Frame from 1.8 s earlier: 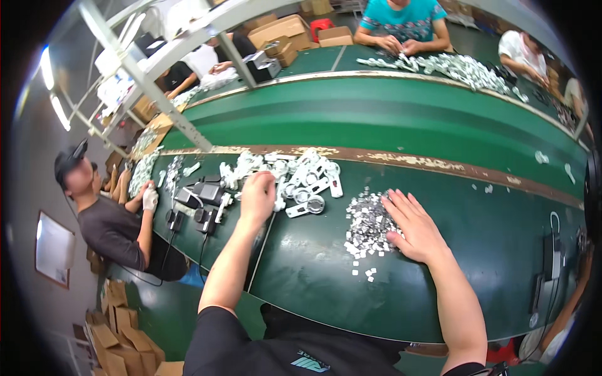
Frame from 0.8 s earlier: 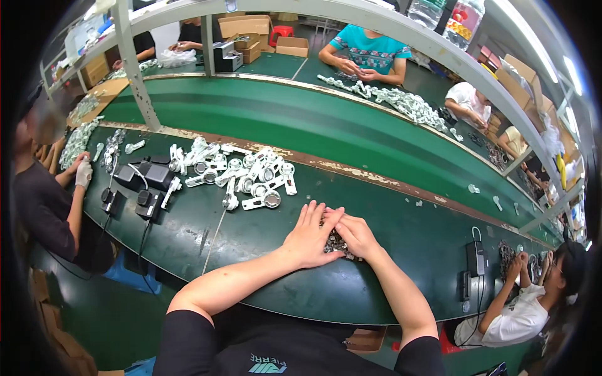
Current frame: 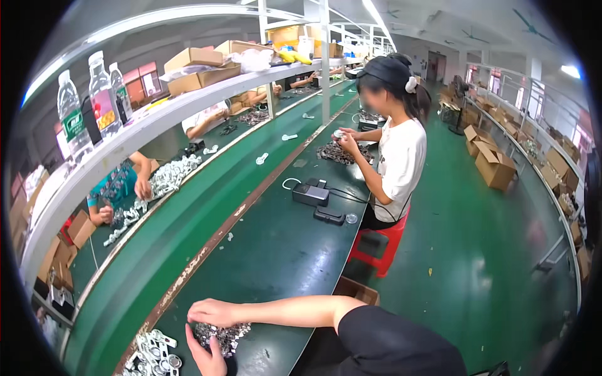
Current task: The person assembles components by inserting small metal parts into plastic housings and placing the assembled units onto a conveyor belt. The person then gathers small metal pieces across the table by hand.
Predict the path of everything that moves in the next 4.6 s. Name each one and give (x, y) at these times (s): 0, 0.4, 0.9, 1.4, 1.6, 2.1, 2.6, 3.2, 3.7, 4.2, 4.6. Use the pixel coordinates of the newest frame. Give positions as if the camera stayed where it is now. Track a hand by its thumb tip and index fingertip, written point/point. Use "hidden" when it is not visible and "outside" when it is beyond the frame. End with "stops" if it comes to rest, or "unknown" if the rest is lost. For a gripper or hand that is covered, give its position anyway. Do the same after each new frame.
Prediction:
pile of white plastic housings: (150, 357) (150, 357) (150, 357) (151, 356) (156, 351) (162, 355) (160, 357) (161, 361) (162, 361) (161, 357) (166, 362)
left hand: (209, 339)/(186, 326) (191, 365)/(180, 359) (193, 361)/(182, 355) (112, 367)/(103, 371) (116, 358)/(115, 364) (129, 361)/(125, 367) (119, 363)/(114, 371) outside outside (135, 361)/(118, 356) (142, 334)/(140, 336)
right hand: (188, 315)/(189, 318) (200, 280)/(202, 287) (206, 274)/(211, 281) (204, 262)/(211, 272) (205, 261)/(212, 271) (203, 262)/(209, 273) (204, 263)/(209, 273) (203, 266)/(209, 276) (202, 272)/(208, 282) stops

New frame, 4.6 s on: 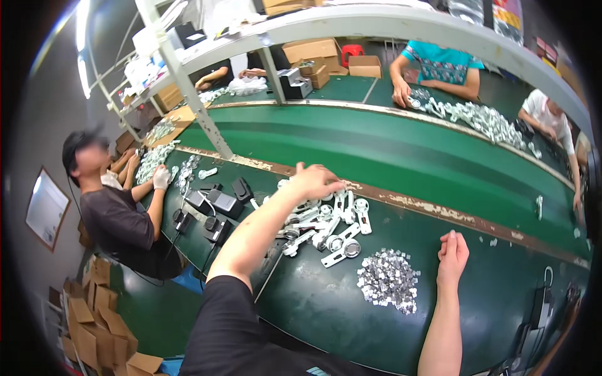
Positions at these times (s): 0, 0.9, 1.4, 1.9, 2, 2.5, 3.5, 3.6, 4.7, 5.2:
pile of small square metal pieces: (388, 279) (388, 279) (388, 279) (388, 279) (388, 279) (385, 288) (413, 279) (396, 279) stops
pile of white plastic housings: (320, 219) (311, 218) (308, 220) stops
left hand: (341, 188)/(335, 184) (372, 235)/(371, 202) (351, 257)/(352, 221) (323, 266)/(335, 242) (326, 270)/(339, 237) (377, 318)/(380, 261) (387, 296)/(390, 269) (380, 290)/(375, 281) (363, 300)/(367, 291) (347, 283)/(350, 274)
right hand: (452, 231)/(443, 242) (451, 232)/(441, 243) (441, 230)/(432, 239) (437, 232)/(429, 242) (436, 232)/(428, 241) (383, 270)/(382, 246) (469, 232)/(451, 224) (475, 235)/(458, 225) (464, 242)/(450, 235) (450, 238)/(437, 228)

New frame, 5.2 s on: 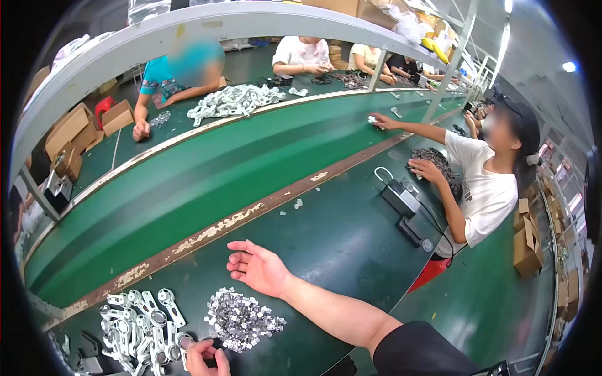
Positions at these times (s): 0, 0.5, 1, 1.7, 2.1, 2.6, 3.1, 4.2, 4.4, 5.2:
left hand: (216, 351)/(207, 344) (233, 348)/(225, 342) (237, 353)/(230, 348) (237, 329)/(224, 315) (241, 338)/(230, 332) (233, 345)/(223, 338) (237, 347)/(226, 339) (226, 347)/(220, 332) (229, 348)/(226, 333) (229, 348)/(225, 342)
right hand: (248, 241)/(230, 245) (260, 232)/(241, 237) (260, 226)/(242, 229) (258, 218)/(251, 215) (264, 214)/(256, 214) (256, 239)/(252, 240) (256, 249)/(253, 248) (252, 258)/(251, 260) (252, 256)/(250, 260) (261, 261)/(248, 248)

